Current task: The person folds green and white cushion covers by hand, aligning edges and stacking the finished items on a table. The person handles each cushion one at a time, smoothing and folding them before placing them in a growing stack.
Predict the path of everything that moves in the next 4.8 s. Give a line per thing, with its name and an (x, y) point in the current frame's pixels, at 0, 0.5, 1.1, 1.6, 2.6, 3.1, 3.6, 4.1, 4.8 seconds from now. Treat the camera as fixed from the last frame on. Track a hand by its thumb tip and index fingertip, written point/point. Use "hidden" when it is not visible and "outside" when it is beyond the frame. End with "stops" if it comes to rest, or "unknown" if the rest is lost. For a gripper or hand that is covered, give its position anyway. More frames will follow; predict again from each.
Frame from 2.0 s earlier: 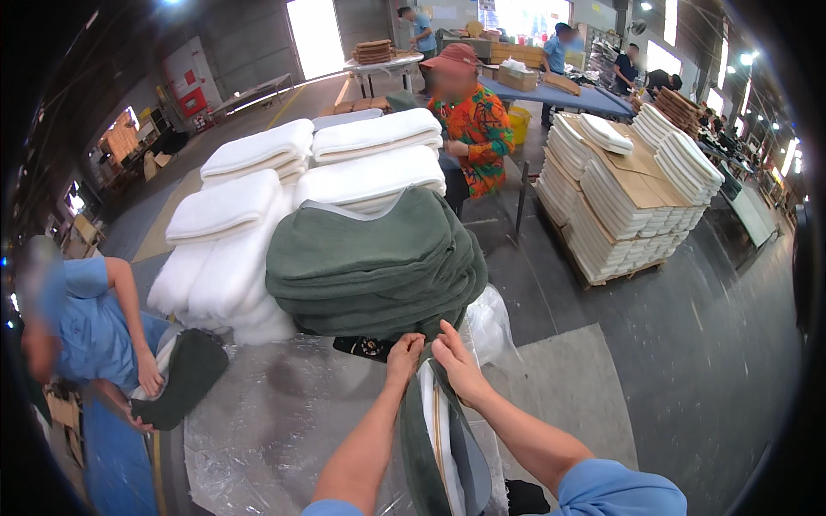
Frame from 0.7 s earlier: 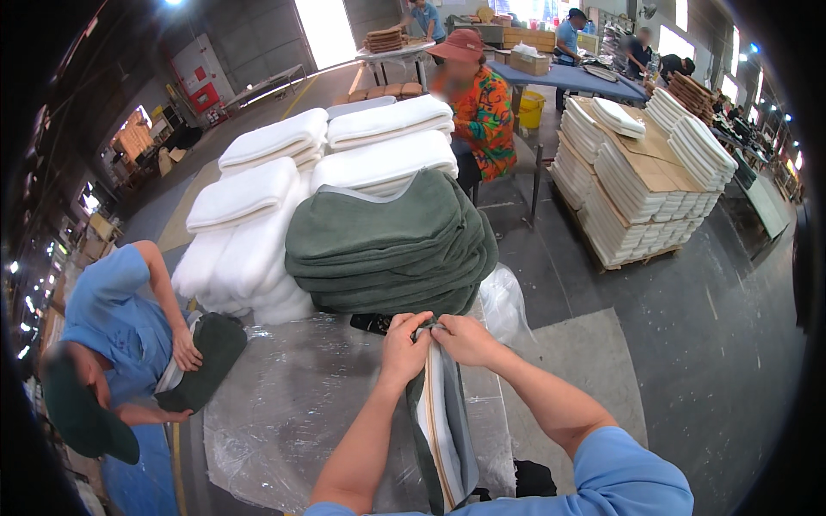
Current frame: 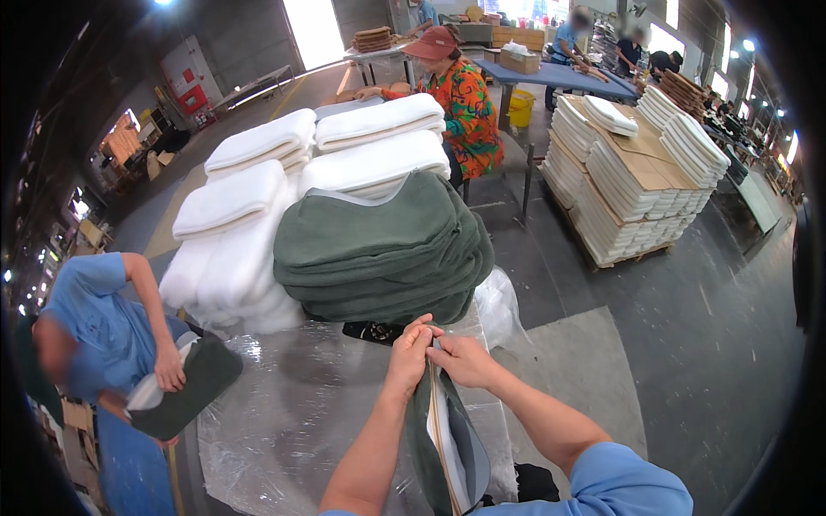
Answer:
green cushion with white padding: (448, 432) (451, 441) (435, 434) (377, 442) (417, 474) (418, 471) (412, 474) (407, 465) (384, 444)
left hand: (427, 330)/(440, 334) (418, 346)/(431, 350) (368, 402)/(371, 390) outside/(372, 510) outside/(319, 502) (309, 494)/(335, 493) (293, 488)/(318, 476) (338, 487)/(337, 480) (333, 445)/(355, 435)
right hand: (428, 352)/(444, 362) (423, 373)/(439, 378) (403, 328)/(397, 334) (376, 321)/(388, 324) (518, 368)/(496, 377) (487, 373)/(478, 388) (446, 483)/(429, 452) (428, 480)/(418, 457) (418, 512)/(429, 462)

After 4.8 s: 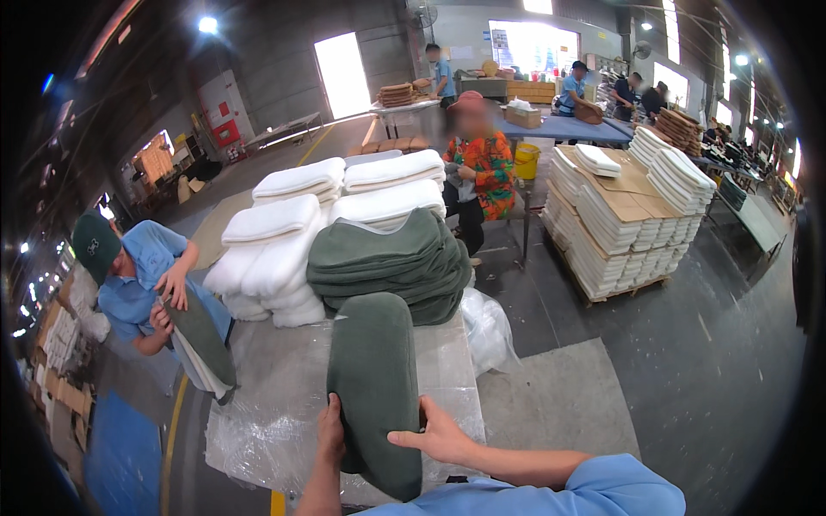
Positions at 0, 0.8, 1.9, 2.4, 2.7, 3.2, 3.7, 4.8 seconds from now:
green cushion with white padding: (374, 391) (468, 425) (460, 456) (470, 456) (485, 449) (488, 456) (489, 456) (469, 462)
left hand: (334, 393)/(354, 396) (438, 413)/(445, 432) (447, 433)/(437, 444) (470, 424)/(457, 427) (472, 410)/(461, 418) (474, 416)/(464, 421) (489, 413)/(474, 419) (450, 445)/(440, 441)
right hand: (391, 435)/(407, 407) (471, 428)/(464, 418) (486, 441)/(482, 438) (494, 440)/(489, 436) (505, 431)/(495, 425) (500, 435)/(490, 434) (485, 420)/(474, 419) (504, 405)/(507, 401)

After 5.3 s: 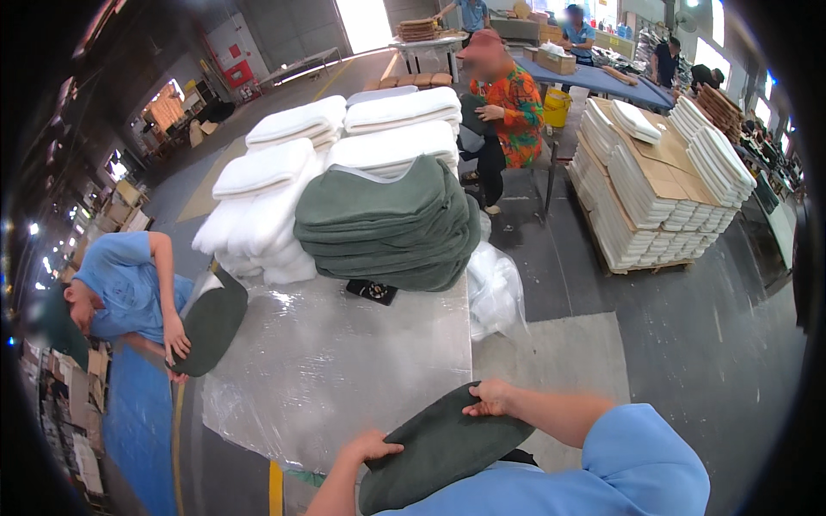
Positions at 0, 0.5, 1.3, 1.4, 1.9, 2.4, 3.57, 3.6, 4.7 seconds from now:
green cushion with white padding: (441, 445) (456, 443) (443, 448) (441, 447) (443, 442) (457, 438) (451, 444) (451, 441) (446, 447)
left hand: (406, 449)/(392, 448) (438, 413)/(428, 419) (418, 436)/(409, 432) (408, 443)/(400, 439) (416, 434)/(409, 424) (450, 416)/(435, 422) (423, 426)/(412, 427) stops
right hand: (468, 388)/(465, 394) (472, 384)/(467, 389) (464, 384)/(464, 395) (464, 385)/(464, 396) (460, 384)/(460, 395) (461, 384)/(461, 396) (460, 389)/(462, 400) (460, 387)/(462, 398) (444, 404)/(445, 403)

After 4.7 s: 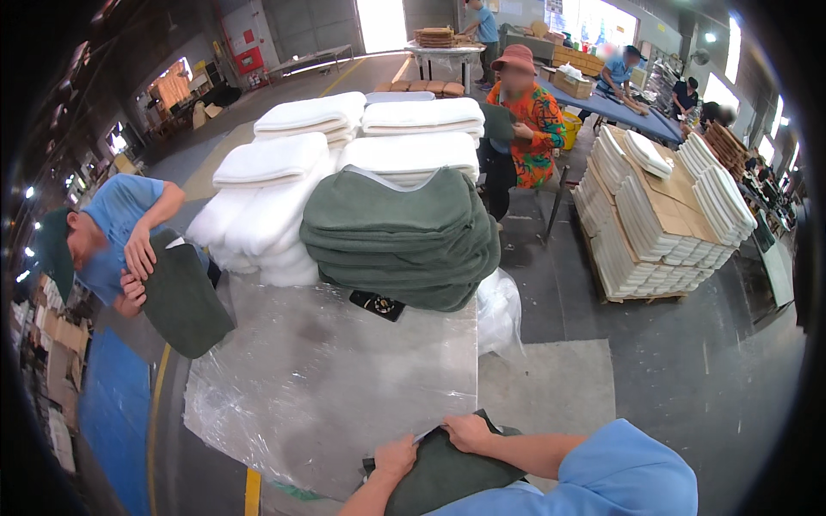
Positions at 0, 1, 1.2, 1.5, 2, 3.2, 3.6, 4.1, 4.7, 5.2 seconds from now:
green cushion with white padding: (441, 470) (446, 460) (443, 460) (448, 464) (448, 458) (449, 461) (440, 463) (435, 459) (425, 457) (424, 459)
left hand: (420, 444)/(410, 444) (415, 459)/(408, 450) (442, 438)/(431, 434) (440, 432)/(427, 439) (413, 444)/(401, 448) outside/(394, 488) outside/(389, 489) (379, 503)/(364, 482) (307, 461)/(324, 455) (333, 473)/(338, 468)
right hand: (442, 427)/(443, 425) (472, 411)/(469, 411) (473, 408)/(469, 408) (469, 409)/(465, 412) (464, 406)/(460, 411) (512, 399)/(529, 350) (513, 484)/(492, 462) (507, 462)/(493, 437) (500, 456)/(491, 426) (499, 462)/(491, 424)

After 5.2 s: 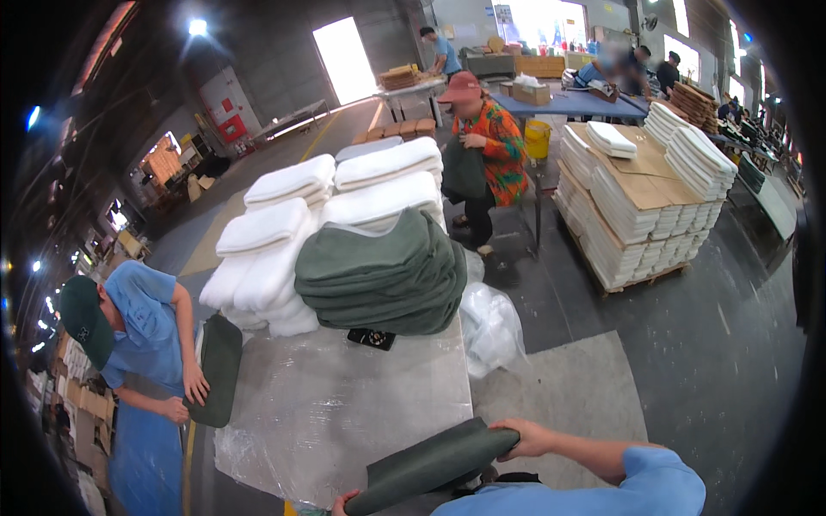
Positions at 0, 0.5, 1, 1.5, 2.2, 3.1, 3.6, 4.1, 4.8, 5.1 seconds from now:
green cushion with white padding: (430, 467) (448, 471) (455, 475) (455, 467) (390, 449) (388, 440) (392, 443) (398, 447) (396, 417) (386, 454)
left hand: (350, 488)/(356, 486) (377, 501)/(369, 502) (381, 498)/(376, 504) (376, 486)/(374, 496) (311, 378)/(322, 376) (340, 378)/(339, 360) (342, 373)/(342, 361) (329, 370)/(336, 367) (305, 383)/(306, 380) (277, 448)/(290, 445)
right hand: (498, 460)/(488, 428) (482, 454)/(506, 434) (482, 445)/(507, 435) (485, 418)/(496, 430) (440, 449)/(429, 452) (356, 375)/(350, 371) (347, 371)/(348, 371) (366, 386)/(362, 376) (474, 423)/(462, 419) (470, 425)/(461, 422)

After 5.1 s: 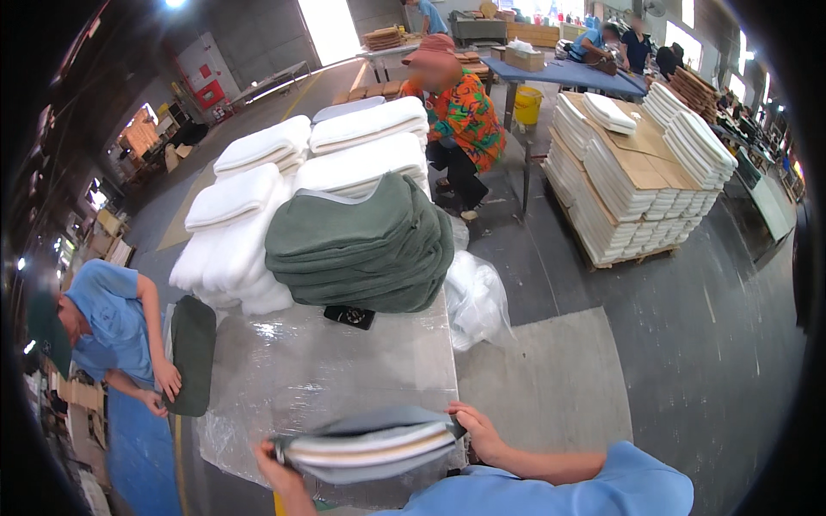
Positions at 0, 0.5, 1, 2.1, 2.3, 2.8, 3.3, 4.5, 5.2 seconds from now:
green cushion with white padding: (370, 445) (380, 451) (385, 440) outside outside hidden outside hidden hidden
left hand: (258, 440)/(271, 435) (287, 494)/(300, 492) (312, 490)/(322, 477) outside unknown
right hand: (458, 415)/(448, 410) (439, 408)/(434, 384) (459, 348)/(440, 359) outside outside unknown

